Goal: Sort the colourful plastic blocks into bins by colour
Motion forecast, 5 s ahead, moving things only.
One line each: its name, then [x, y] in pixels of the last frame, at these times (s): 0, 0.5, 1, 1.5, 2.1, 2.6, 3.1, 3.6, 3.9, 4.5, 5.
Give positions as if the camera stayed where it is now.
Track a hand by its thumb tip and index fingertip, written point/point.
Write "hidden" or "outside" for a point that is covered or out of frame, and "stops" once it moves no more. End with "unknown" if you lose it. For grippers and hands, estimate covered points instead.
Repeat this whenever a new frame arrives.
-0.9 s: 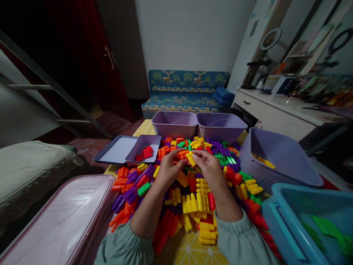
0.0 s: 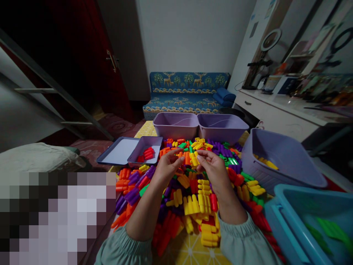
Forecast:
orange block: [187, 158] [185, 157] [185, 159] [190, 159] [193, 163] [198, 158] stops
left hand: [188, 157]/[185, 150] [188, 159]/[184, 151] [188, 160]/[184, 152] [194, 161]/[191, 156] [192, 169]/[190, 163] [188, 177]/[188, 161] [184, 173]/[183, 160] [184, 172]/[186, 164] [178, 165]/[180, 158] [165, 165]/[170, 156] [158, 158]/[163, 152]
right hand: [196, 154]/[196, 153] [196, 155]/[195, 153] [190, 162]/[190, 155] [191, 163]/[190, 158] [197, 165]/[198, 161] [198, 167]/[197, 162] [193, 179]/[190, 163] [191, 176]/[188, 160] [192, 172]/[190, 158] [184, 177]/[181, 175] [160, 210]/[154, 208]

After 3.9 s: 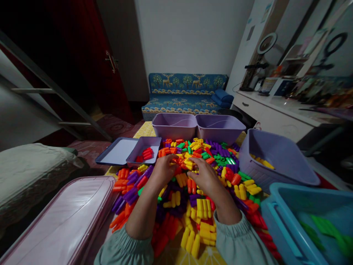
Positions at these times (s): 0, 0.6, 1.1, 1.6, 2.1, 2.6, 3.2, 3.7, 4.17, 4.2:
red block: hidden hidden hidden hidden [173, 187] [180, 158] [148, 152] stops
left hand: [176, 165]/[179, 158] [163, 165]/[168, 156] [157, 158]/[161, 152] [158, 162]/[164, 155] [164, 165]/[169, 157] [186, 163]/[185, 160] [149, 150]/[150, 145] [171, 156]/[172, 151] [162, 178]/[173, 172] [163, 179]/[173, 173]
right hand: [190, 171]/[189, 158] [182, 177]/[179, 174] [159, 209]/[152, 207] [188, 182]/[183, 181] [178, 185]/[174, 183] [184, 159]/[185, 154] [200, 153]/[200, 150] [192, 161]/[189, 157] stops

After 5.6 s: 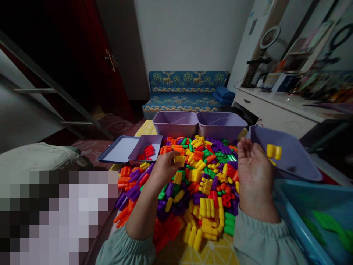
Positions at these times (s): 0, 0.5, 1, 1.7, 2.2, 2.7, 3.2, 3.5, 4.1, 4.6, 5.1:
green block: hidden hidden hidden hidden [202, 166] [194, 157] [343, 160] hidden hidden hidden hidden
left hand: [179, 163]/[181, 155] [182, 165]/[184, 158] [187, 175]/[186, 174] [185, 174]/[191, 172] [186, 176]/[191, 170] [193, 159]/[194, 155] [182, 154]/[182, 151] [181, 154]/[182, 153] [176, 161]/[179, 156] [178, 166]/[179, 154] [184, 162]/[183, 148]
right hand: [253, 142]/[255, 145] [215, 147]/[215, 146] [209, 163]/[206, 161] [205, 174]/[199, 164] [207, 168]/[199, 160] [190, 163]/[188, 157] [348, 161]/[326, 148] unknown

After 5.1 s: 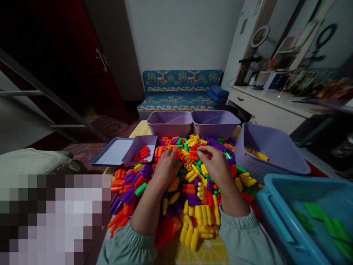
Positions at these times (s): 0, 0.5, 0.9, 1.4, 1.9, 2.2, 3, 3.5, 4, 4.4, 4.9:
purple block: hidden hidden hidden hidden hidden hidden [192, 168] [217, 120] hidden hidden hidden
orange block: hidden hidden hidden hidden hidden [180, 164] [181, 166] [180, 165] [179, 163] [178, 143] [177, 125]
left hand: [179, 162]/[179, 148] [176, 168]/[182, 158] [182, 167]/[180, 166] [179, 167]/[180, 166] [179, 169]/[181, 166] [182, 169]/[184, 162] [181, 167]/[182, 166] [180, 166]/[181, 163] [182, 160]/[183, 156] [167, 133]/[168, 119] [164, 130]/[169, 128]
right hand: [199, 152]/[196, 150] [199, 152]/[196, 150] [207, 152]/[204, 150] [214, 159]/[218, 150] [200, 166]/[196, 150] [188, 166]/[184, 152] [192, 171]/[192, 172] [204, 138]/[203, 138] [192, 161]/[190, 157] stops

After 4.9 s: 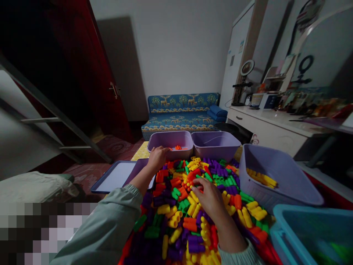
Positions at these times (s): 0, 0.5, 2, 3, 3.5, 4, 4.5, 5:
orange block: hidden hidden hidden hidden [177, 192] [177, 192] [183, 183] [186, 184]
left hand: [165, 154]/[170, 151] [168, 159]/[170, 146] [186, 195]/[184, 184] [186, 194]/[184, 185] [177, 187]/[178, 185] [176, 186]/[177, 186] [175, 189]/[177, 183] [177, 191]/[179, 184]
right hand: [194, 187]/[193, 184] [194, 186]/[193, 183] [192, 186]/[192, 182] [192, 187]/[192, 182] [192, 188]/[191, 182] [192, 188]/[189, 177] [191, 189]/[187, 178] [191, 189]/[190, 175]

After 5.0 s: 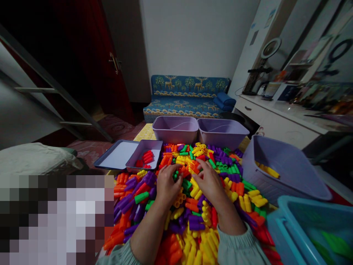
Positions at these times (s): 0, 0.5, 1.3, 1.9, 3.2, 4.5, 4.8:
yellow block: hidden hidden hidden hidden hidden [190, 179] [190, 168]
left hand: [180, 173]/[183, 167] [183, 173]/[184, 168] [181, 174]/[184, 164] [188, 171]/[186, 163] [159, 119]/[161, 119] [179, 185]/[180, 168] [179, 178]/[180, 164]
right hand: [195, 173]/[194, 160] [196, 174]/[195, 163] [195, 171]/[193, 163] [192, 167]/[190, 163] [188, 171]/[187, 167] [192, 183]/[188, 174] [189, 170]/[188, 166]

